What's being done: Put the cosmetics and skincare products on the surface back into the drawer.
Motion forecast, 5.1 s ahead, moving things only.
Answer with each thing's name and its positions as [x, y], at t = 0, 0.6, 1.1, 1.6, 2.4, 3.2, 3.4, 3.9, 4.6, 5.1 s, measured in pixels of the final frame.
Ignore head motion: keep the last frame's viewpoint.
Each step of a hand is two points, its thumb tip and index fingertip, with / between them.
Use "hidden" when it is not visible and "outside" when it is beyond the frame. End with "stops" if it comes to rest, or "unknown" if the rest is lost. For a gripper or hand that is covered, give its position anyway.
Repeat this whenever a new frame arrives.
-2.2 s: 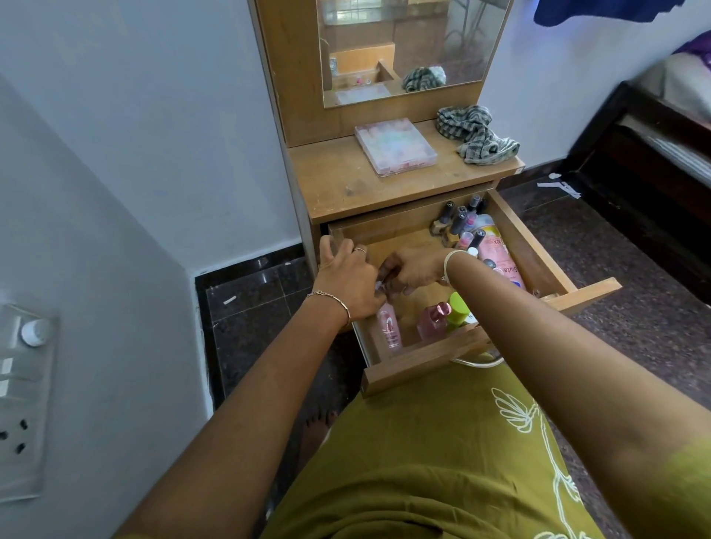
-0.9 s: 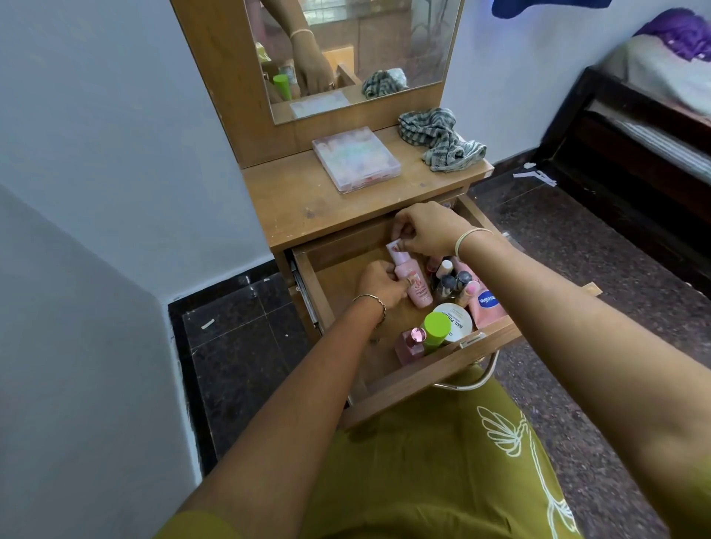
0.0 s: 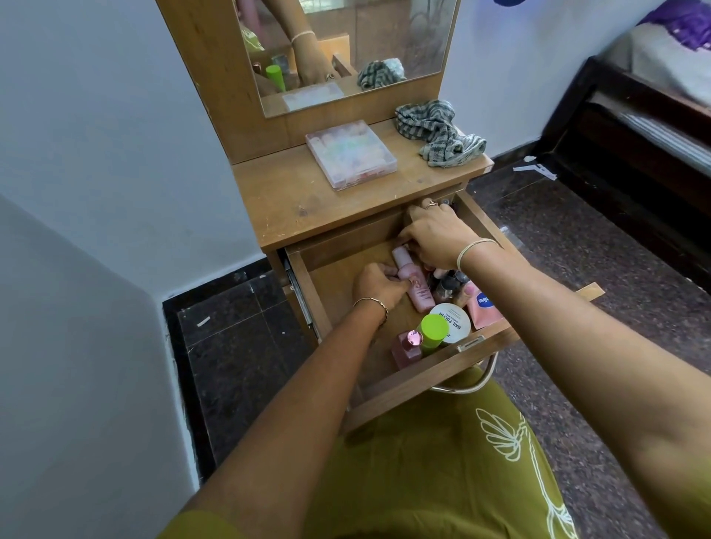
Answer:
flat translucent plastic box: [351, 153] [351, 153] [351, 153] [350, 152] [363, 164] [376, 283] [363, 291] [349, 290] [346, 292] [344, 295]
left hand: [409, 283]/[402, 280] [377, 211]/[377, 216] [331, 191]/[308, 166] [332, 182]/[318, 173] [343, 185]/[317, 175] [336, 296]/[325, 270] [323, 303]/[298, 278] [312, 285]/[298, 269] [318, 288]/[300, 266] [340, 294]/[316, 255]
right hand: [409, 243]/[394, 238] [398, 196]/[402, 199] [381, 173]/[397, 145] [387, 157]/[395, 162] [401, 164]/[415, 163] [410, 277]/[407, 266] [397, 287]/[392, 276] [382, 295]/[383, 279] [370, 310]/[384, 286] [419, 282]/[409, 275]

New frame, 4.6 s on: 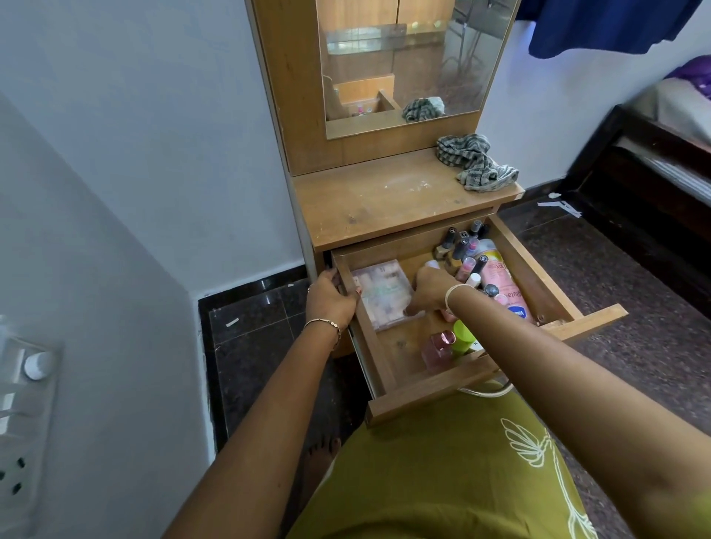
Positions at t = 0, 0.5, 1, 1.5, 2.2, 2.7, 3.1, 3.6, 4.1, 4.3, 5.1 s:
pink bottle with pale cap: [433, 266] [433, 266] [433, 266] [433, 266] [433, 266] [433, 266] [433, 266] [459, 302] [439, 285] [424, 279] [417, 277]
pink glass perfume bottle: [438, 349] [438, 349] [440, 349] [425, 348] [418, 348] [396, 329] stops
lime green bottle: [462, 337] [462, 337] [464, 338] [459, 341] [460, 342] [422, 328] stops
left hand: [360, 289]/[344, 268] [382, 293]/[363, 257] [456, 351]/[449, 334] [429, 334]/[427, 320] [424, 345]/[411, 327] [401, 323]/[384, 317] [410, 329]/[396, 292] [359, 290]/[355, 260] [358, 284]/[349, 268] stops
right hand: [404, 314]/[417, 295] [454, 289]/[444, 282] [462, 345]/[455, 317] [461, 346]/[453, 316] [459, 343]/[453, 314] [418, 327]/[413, 300] [450, 318]/[437, 285] [459, 296]/[452, 287] [453, 289]/[431, 265] [445, 285]/[429, 274] [436, 282]/[434, 280]

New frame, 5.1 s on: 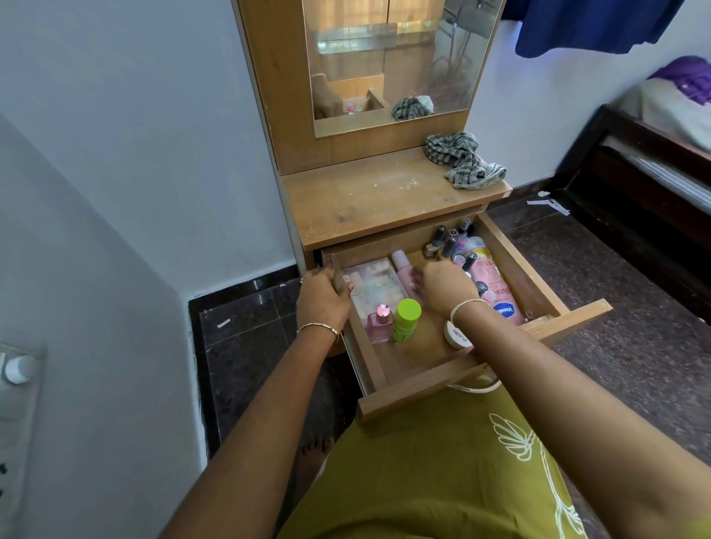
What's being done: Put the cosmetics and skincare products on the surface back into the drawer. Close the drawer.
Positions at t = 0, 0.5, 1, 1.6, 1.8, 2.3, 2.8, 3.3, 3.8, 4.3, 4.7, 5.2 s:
round white jar: [458, 335] [458, 335] [468, 335] [444, 330] [446, 332] [446, 332] [446, 332] [446, 332] [446, 332] hidden hidden hidden
wooden drawer with metal handle: [435, 310] [435, 310] [435, 310] [435, 310] [435, 310] [437, 313] [432, 300] [422, 279] [418, 262] [409, 248] [398, 236] [398, 236]
left hand: [350, 283]/[336, 264] [354, 293]/[331, 260] [356, 295]/[330, 262] [355, 296]/[329, 263] [353, 294]/[328, 261] [452, 378]/[439, 347] [428, 360]/[432, 344] [407, 312]/[413, 305] [385, 274]/[389, 267] [366, 249]/[368, 213] [360, 247]/[361, 209] [350, 247]/[361, 215]
right hand: [425, 279]/[424, 277] [472, 304]/[454, 294] [472, 316]/[481, 318] [447, 321]/[445, 316] [485, 302]/[470, 300] [524, 357]/[521, 340] [509, 339]/[506, 326] [483, 296]/[483, 291] [465, 265]/[468, 268] [443, 226]/[438, 203] [433, 221]/[429, 197] [434, 212]/[429, 197]

